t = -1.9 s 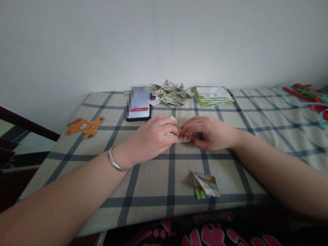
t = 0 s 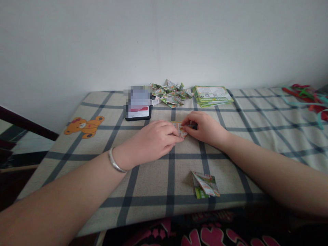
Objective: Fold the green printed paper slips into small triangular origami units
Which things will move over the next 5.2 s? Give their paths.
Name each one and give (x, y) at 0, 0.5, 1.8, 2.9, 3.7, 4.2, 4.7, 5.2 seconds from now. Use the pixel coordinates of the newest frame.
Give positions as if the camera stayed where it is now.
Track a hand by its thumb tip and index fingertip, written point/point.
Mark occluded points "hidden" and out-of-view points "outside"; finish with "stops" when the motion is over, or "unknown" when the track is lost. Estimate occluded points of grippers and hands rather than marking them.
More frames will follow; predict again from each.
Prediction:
left hand: (174, 144)/(182, 142) (174, 144)/(182, 141) (173, 143)/(181, 139) (171, 146)/(179, 139) (169, 147)/(180, 140) stops
right hand: (186, 128)/(183, 127) (187, 134)/(183, 132) (185, 132)/(183, 131) (187, 135)/(187, 137) (191, 130)/(192, 133) (196, 127)/(197, 132) (196, 126)/(198, 130) (195, 123)/(196, 126)

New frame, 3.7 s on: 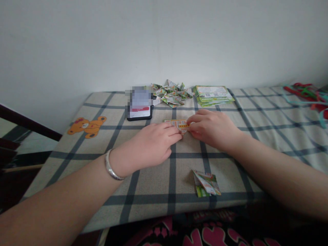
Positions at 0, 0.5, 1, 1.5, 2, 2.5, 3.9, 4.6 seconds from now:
left hand: (170, 146)/(181, 139) (170, 146)/(182, 139) (169, 146)/(181, 140) (169, 144)/(182, 140) (172, 139)/(178, 141) (176, 139)/(177, 135) (169, 131)/(174, 132) (171, 133)/(170, 135)
right hand: (192, 129)/(193, 133) (197, 126)/(197, 131) (197, 125)/(198, 129) (196, 122)/(197, 125) (193, 124)/(193, 125) (189, 126)/(189, 126) (185, 135)/(182, 135) (189, 130)/(186, 128)

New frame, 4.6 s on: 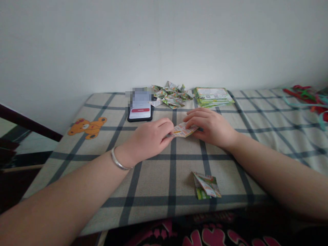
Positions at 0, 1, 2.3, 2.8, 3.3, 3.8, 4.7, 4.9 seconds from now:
left hand: (171, 135)/(171, 136) (169, 127)/(170, 115) (175, 140)/(180, 139) (174, 139)/(181, 138) (174, 141)/(181, 139) (173, 141)/(181, 140) (173, 140)/(179, 138) (173, 140)/(180, 136)
right hand: (190, 131)/(186, 129) (187, 128)/(188, 124) (189, 128)/(190, 127) (198, 133)/(190, 135) (194, 131)/(189, 131) (188, 127)/(188, 128) (183, 126)/(184, 127) (183, 126)/(183, 127)

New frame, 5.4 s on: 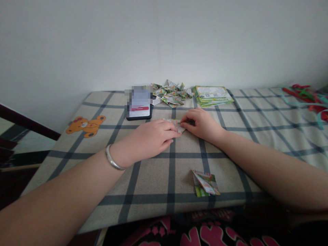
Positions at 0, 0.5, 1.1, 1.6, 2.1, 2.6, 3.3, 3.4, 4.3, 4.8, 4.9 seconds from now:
right hand: (183, 124)/(183, 125) (185, 130)/(183, 130) (184, 130)/(183, 129) (184, 131)/(183, 132) (184, 136)/(183, 138) (188, 132)/(185, 133) (196, 125)/(196, 129) (197, 124)/(197, 129) (189, 126)/(183, 117) (186, 129)/(178, 115) (186, 129)/(178, 116)

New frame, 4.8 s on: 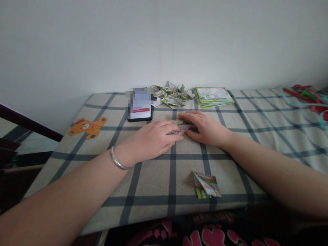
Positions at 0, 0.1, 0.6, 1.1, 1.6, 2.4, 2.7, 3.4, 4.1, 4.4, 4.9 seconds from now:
green printed paper slip: (182, 128) (182, 128) (179, 128) (178, 130) (178, 132) (178, 135) (177, 133) stops
left hand: (173, 142)/(182, 138) (174, 142)/(181, 138) (171, 134)/(175, 131) (170, 133)/(173, 130) (171, 135)/(175, 133) (169, 141)/(179, 132) (167, 137)/(178, 133) (175, 144)/(177, 134) (174, 138)/(171, 136) (174, 136)/(170, 136) (175, 134)/(169, 136)
right hand: (187, 131)/(179, 117) (187, 131)/(179, 118) (190, 127)/(182, 124) (187, 135)/(182, 135) (186, 133)/(180, 128) (188, 138)/(182, 132) (188, 137)/(182, 133) (185, 135)/(183, 135) (185, 135)/(184, 137) (182, 135)/(181, 135) (180, 131)/(181, 133)

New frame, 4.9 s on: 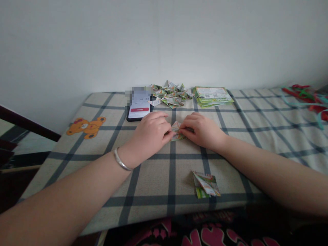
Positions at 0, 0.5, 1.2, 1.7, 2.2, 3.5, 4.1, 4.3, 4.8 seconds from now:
left hand: (175, 133)/(169, 135) (173, 131)/(168, 134) (172, 132)/(168, 133) (173, 133)/(173, 132) (173, 135)/(177, 135) (172, 136)/(175, 136) (169, 137)/(174, 137) (166, 137)/(171, 136) (162, 135)/(169, 139)
right hand: (180, 131)/(180, 133) (180, 130)/(181, 132) (180, 130)/(181, 130) (180, 130)/(185, 128) (185, 129)/(187, 129) (187, 135)/(185, 137) (193, 134)/(191, 137) (196, 133)/(193, 136) (202, 132)/(198, 135)

